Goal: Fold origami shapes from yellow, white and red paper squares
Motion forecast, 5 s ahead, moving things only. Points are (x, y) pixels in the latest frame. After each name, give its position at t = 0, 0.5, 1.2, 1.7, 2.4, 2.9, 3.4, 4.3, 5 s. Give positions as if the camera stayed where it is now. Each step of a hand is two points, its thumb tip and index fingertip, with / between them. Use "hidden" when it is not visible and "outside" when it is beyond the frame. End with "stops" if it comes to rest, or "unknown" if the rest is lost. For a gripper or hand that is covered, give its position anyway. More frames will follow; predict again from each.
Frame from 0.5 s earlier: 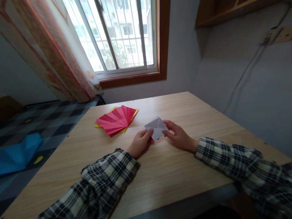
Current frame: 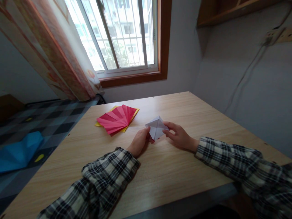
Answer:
white origami paper: (156, 128) (156, 127) (157, 127) (157, 126) (158, 126) (159, 125) (159, 125) (159, 121) (162, 135)
left hand: (151, 126)/(157, 134) (154, 127)/(155, 136) (158, 135)/(160, 135) (160, 136)/(159, 134) (161, 135)/(159, 137) (156, 128)/(158, 139) (156, 128)/(156, 137) (154, 127)/(153, 135) (152, 132)/(147, 138)
right hand: (163, 130)/(159, 126) (165, 132)/(156, 129) (166, 132)/(156, 130) (166, 132)/(156, 130) (163, 130)/(167, 136) (163, 131)/(169, 139) (163, 130)/(168, 139) (164, 127)/(169, 138) (163, 132)/(161, 125)

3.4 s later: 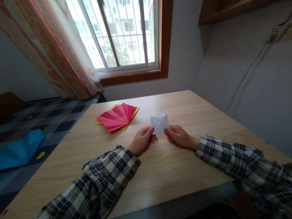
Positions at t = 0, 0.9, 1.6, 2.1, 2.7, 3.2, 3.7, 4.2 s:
white origami paper: (160, 123) (159, 120) (162, 134) (159, 126) (158, 127) (158, 129) (157, 133) (157, 133)
left hand: (156, 126)/(157, 136) (154, 125)/(154, 133) (152, 130)/(148, 136) (158, 132)/(159, 135) (157, 129)/(159, 133) (157, 129)/(158, 134) stops
right hand: (163, 129)/(169, 138) (164, 125)/(169, 136) (163, 131)/(161, 123) (164, 127)/(163, 129) (163, 127)/(163, 131) (163, 130)/(159, 131) (164, 132)/(156, 129) (163, 136)/(156, 132)

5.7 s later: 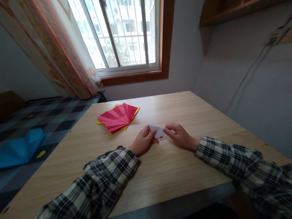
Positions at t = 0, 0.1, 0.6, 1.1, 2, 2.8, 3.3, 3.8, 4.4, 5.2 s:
white origami paper: (157, 131) (157, 131) (157, 133) (155, 132) (154, 125) (160, 130) (162, 132) (162, 132) (161, 135) (160, 136)
left hand: (158, 130)/(157, 131) (156, 127)/(157, 132) (153, 125)/(153, 132) (150, 122)/(151, 130) (153, 124)/(156, 131) (157, 128)/(158, 133) (159, 129)/(159, 134) stops
right hand: (163, 130)/(169, 136) (163, 130)/(169, 136) (163, 132)/(170, 138) (164, 130)/(173, 136) (165, 127)/(168, 135) (165, 130)/(162, 133) (165, 130)/(161, 134) (164, 129)/(161, 127) (166, 129)/(161, 131) (165, 130)/(160, 133)

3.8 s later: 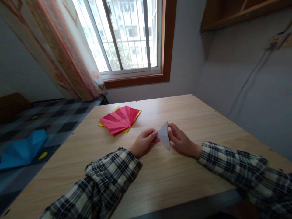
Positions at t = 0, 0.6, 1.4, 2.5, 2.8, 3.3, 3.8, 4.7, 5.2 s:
white origami paper: (164, 135) (164, 138) (162, 139) (159, 133) (158, 131) (156, 130) (157, 131) (157, 135) (160, 138)
left hand: (160, 132)/(159, 138) (160, 132)/(161, 136) (160, 134)/(159, 136) (163, 136)/(161, 138) (162, 133)/(160, 136) (154, 126)/(154, 135) (158, 130)/(157, 137) (157, 128)/(154, 136) (159, 132)/(155, 137)
right hand: (167, 131)/(163, 130) (168, 132)/(163, 134) (168, 133)/(163, 136) (160, 133)/(164, 134) (159, 135)/(159, 137) (155, 133)/(157, 140) (156, 137)/(158, 142) (158, 139)/(164, 146) (160, 132)/(164, 140)

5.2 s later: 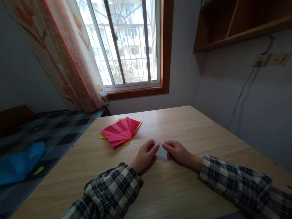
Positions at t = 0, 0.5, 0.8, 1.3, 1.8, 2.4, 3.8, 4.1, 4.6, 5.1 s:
white origami paper: (162, 151) (162, 154) (164, 157) (163, 159) (162, 156) (159, 147) (158, 147) (160, 147) (161, 148) (157, 144)
left hand: (161, 145)/(157, 150) (163, 147)/(158, 152) (163, 147)/(160, 153) (164, 147)/(159, 154) (161, 145)/(157, 151) (151, 138)/(151, 142) (150, 138)/(152, 138) (151, 138)/(153, 138) (152, 139)/(154, 141) (148, 136)/(150, 138)
right hand: (161, 145)/(165, 154) (160, 145)/(162, 148) (159, 146)/(162, 147) (160, 147)/(162, 150) (161, 146)/(163, 149) (166, 138)/(167, 142) (163, 144)/(164, 142) (166, 143)/(166, 142) (169, 144)/(167, 146) (164, 147)/(165, 149)

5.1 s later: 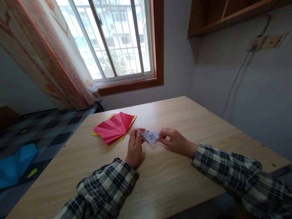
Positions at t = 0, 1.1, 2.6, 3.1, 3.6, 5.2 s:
left hand: (140, 130)/(143, 132) (150, 136)/(148, 133) (152, 139)/(148, 132) (155, 142)/(149, 131) unknown
right hand: (158, 140)/(159, 142) (156, 143)/(157, 146) (158, 143)/(154, 140) (158, 143)/(153, 140) (158, 143)/(154, 139) (160, 137)/(161, 137)

